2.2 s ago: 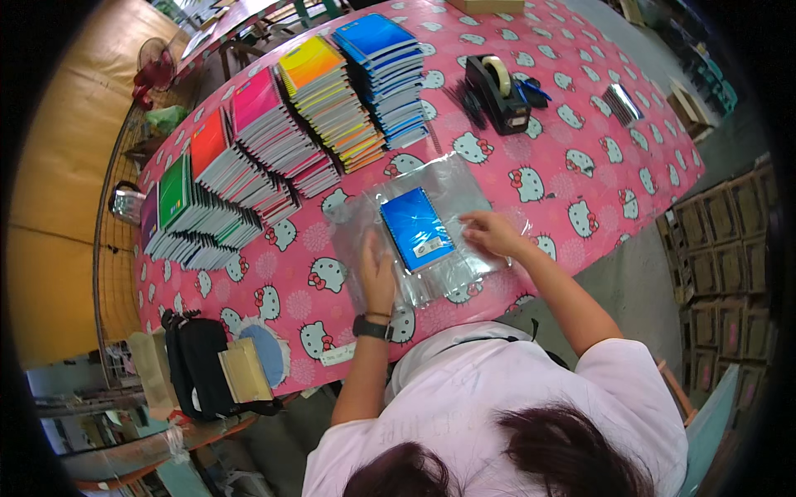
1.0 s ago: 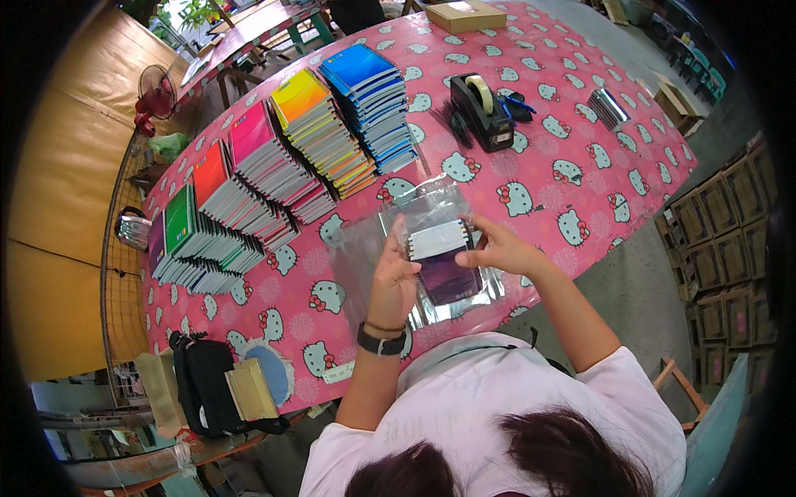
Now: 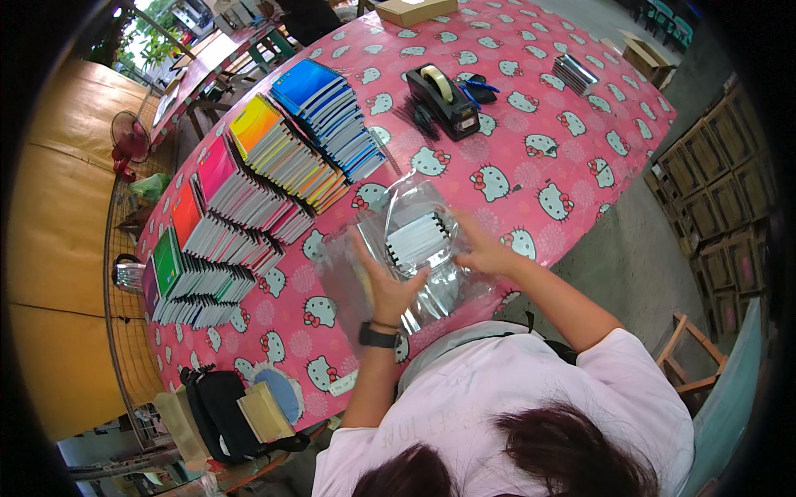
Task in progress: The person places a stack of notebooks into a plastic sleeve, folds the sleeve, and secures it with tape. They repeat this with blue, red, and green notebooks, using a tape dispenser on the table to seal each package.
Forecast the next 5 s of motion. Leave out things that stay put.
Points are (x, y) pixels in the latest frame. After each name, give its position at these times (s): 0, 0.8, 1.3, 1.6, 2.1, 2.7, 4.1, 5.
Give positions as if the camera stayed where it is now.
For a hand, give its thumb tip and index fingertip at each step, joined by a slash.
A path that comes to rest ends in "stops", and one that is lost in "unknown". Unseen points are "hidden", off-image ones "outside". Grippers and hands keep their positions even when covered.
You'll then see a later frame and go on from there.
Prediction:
plastic-wrapped stack of notebooks: (418, 242) (416, 244) (417, 245) (419, 245) (415, 243) (416, 245) (418, 245) (409, 258)
left hand: (426, 265)/(372, 227) (397, 299)/(399, 262) (410, 300)/(415, 255) (409, 292)/(423, 247) (413, 291)/(424, 250) (414, 293)/(424, 251) (425, 267)/(378, 217) (397, 251)/(386, 238)
right hand: (458, 257)/(443, 209) (470, 262)/(430, 254) (473, 273)/(424, 265) (433, 227)/(417, 219) (469, 104)/(474, 102) (447, 144)/(450, 150) (417, 208)/(403, 194) (407, 250)/(420, 240)

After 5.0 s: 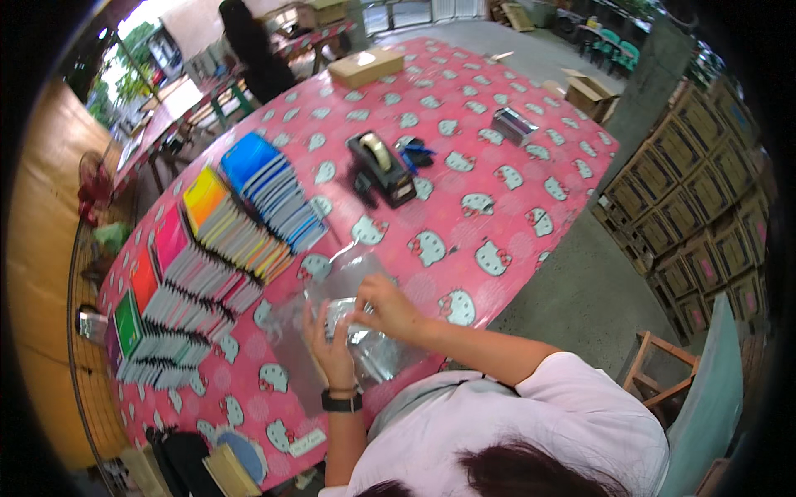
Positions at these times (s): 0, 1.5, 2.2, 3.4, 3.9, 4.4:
plastic-wrapped stack of notebooks: (354, 326) (363, 320) (366, 312) (361, 303) (359, 309) (363, 316)
left hand: (343, 319)/(332, 307) (391, 350)/(370, 307) (377, 326)/(372, 269) (366, 329)/(333, 286) (320, 342)/(320, 324) (345, 349)/(366, 317)
right hand: (352, 317)/(364, 308) (351, 313)/(357, 299) (413, 268)/(417, 263) (388, 320)/(373, 276) (412, 324)/(379, 313) (419, 331)/(370, 326)

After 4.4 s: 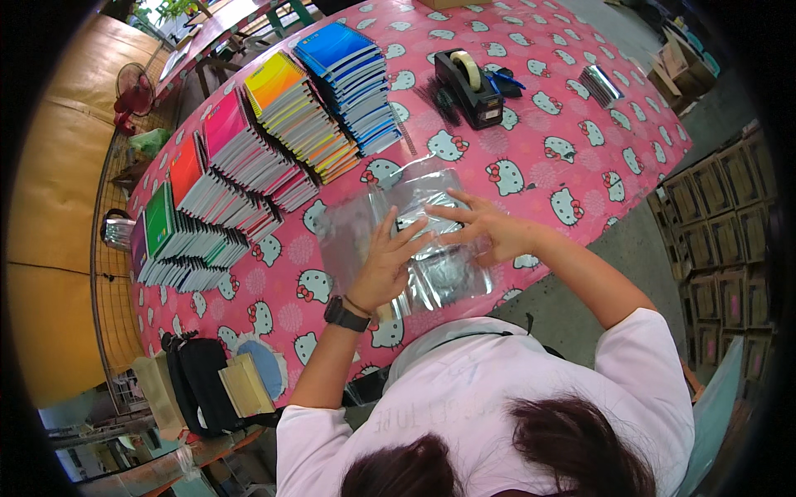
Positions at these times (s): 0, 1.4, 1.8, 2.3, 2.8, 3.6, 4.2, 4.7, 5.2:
left hand: (401, 265)/(434, 233) (420, 273)/(446, 235) (422, 278)/(442, 235) (430, 255)/(432, 233) (418, 225)/(414, 216) (428, 245)/(407, 201) (423, 240)/(420, 228) (437, 256)/(421, 228) (457, 266)/(435, 232)
right hand: (484, 260)/(436, 245) (455, 176)/(469, 182) (429, 226)/(450, 210) (453, 262)/(451, 246) (434, 204)/(426, 190) (447, 262)/(428, 221) (433, 242)/(440, 233) (425, 216)/(431, 211) (490, 95)/(498, 95)

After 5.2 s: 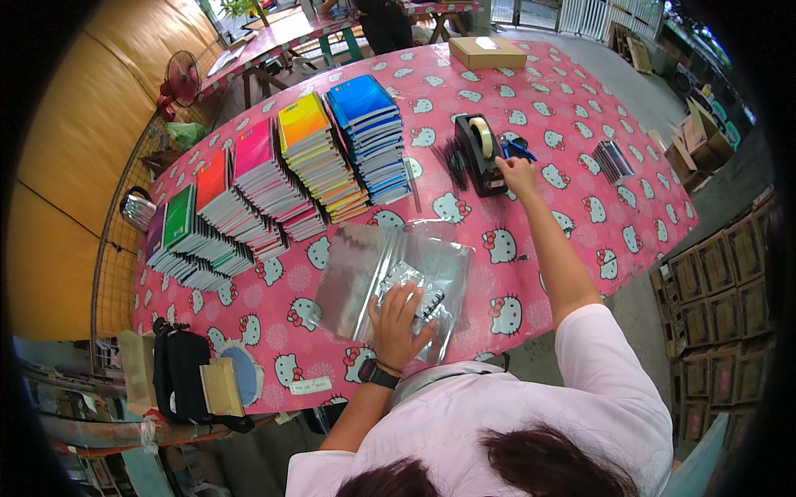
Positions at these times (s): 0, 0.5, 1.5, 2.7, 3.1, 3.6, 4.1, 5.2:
plastic-wrapped stack of notebooks: (412, 294) (412, 294) (418, 298) (599, 159) (587, 164) stops
thick pile of clear plastic sheets: (389, 287) (389, 287) (389, 287) (389, 287) (389, 287) (389, 287) (373, 302) (188, 296)
left hand: (434, 321)/(419, 288) (432, 321)/(421, 288) (429, 323)/(433, 275) (384, 317)/(377, 298) (385, 308)/(364, 285) (355, 318)/(331, 298) (359, 240)/(355, 226) (160, 341)/(160, 341)
right hand: (501, 163)/(509, 163) (482, 196)/(482, 199) (423, 280)/(436, 281) (588, 175)/(597, 157) (508, 239)/(505, 225) (426, 273)/(426, 248) (407, 321)/(403, 284) (435, 294)/(435, 267)

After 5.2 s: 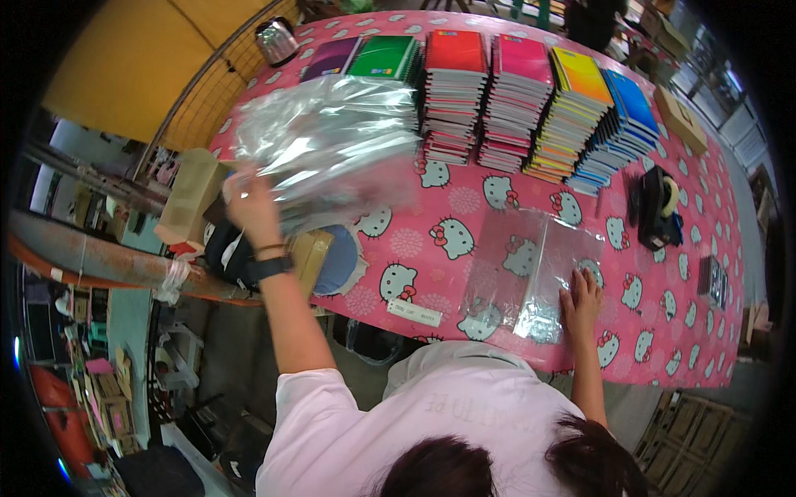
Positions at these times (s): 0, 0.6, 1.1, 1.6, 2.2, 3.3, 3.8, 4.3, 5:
thick pile of clear plastic sheets: (326, 147) (287, 170) (277, 179) stops
thin bunch of clear plastic sheets: (522, 273) (522, 273) (519, 274) (473, 257) (341, 218) (329, 226) stops
single clear plastic sheet: (545, 278) (530, 275) (539, 277) (565, 285) (509, 281) (497, 280) (490, 259) (466, 267) (466, 267)
left hand: (257, 179)/(254, 179) (317, 161)/(286, 153) (476, 263)/(458, 233) (419, 238)/(405, 229) (332, 201)/(302, 181) (501, 298)/(504, 280) (463, 292)/(464, 278) (384, 254)/(383, 237) (291, 208)/(277, 194)
right hand: (563, 292)/(576, 270) (539, 287)/(555, 261) (594, 278)/(599, 279) (631, 296)/(646, 286) (506, 275)/(519, 242) (513, 283)/(537, 263) (528, 239)/(542, 217) (329, 92)/(323, 66) (327, 78)/(328, 75)

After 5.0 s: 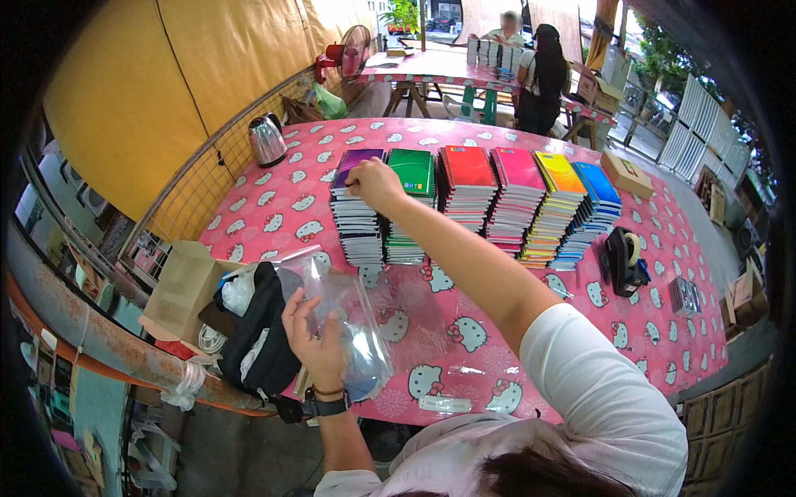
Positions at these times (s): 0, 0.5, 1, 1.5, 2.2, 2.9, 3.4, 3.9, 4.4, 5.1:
purple spiral notebook: (357, 168) (335, 319) (412, 325) (451, 324) (475, 351) hidden hidden hidden hidden hidden
green spiral notebook: (412, 171) (412, 171) (398, 151) (468, 299) (495, 346) (510, 345) (499, 336) (504, 334) (507, 335) (504, 322)
red spiral notebook: (469, 166) (469, 166) (469, 166) (469, 166) (488, 277) (488, 346) (478, 346) (492, 370) (494, 368) (498, 365)
pink spiral notebook: (517, 169) (517, 169) (517, 169) (517, 169) (517, 169) (511, 165) (515, 220) (480, 339) (485, 339) hidden
yellow spiral notebook: (560, 174) (560, 174) (560, 174) (560, 174) (560, 174) (560, 174) (560, 174) (550, 168) (553, 163) (484, 339)
left hand: (333, 314)/(317, 300) (332, 325)/(324, 307) (393, 326)/(396, 309) (450, 309)/(448, 299) (458, 323)/(475, 330) (488, 343)/(481, 330) (457, 328)/(465, 328) (476, 334)/(471, 332) (481, 333)/(478, 332) (480, 340)/(480, 333)
right hand: (351, 188)/(351, 185) (326, 272)/(319, 259) (393, 159)/(405, 152) (462, 231)/(459, 208) (525, 281)/(533, 282) (510, 192)/(495, 179) (543, 237)/(552, 244) (546, 197)/(547, 176) (555, 182)/(562, 174) (592, 194)/(600, 189)

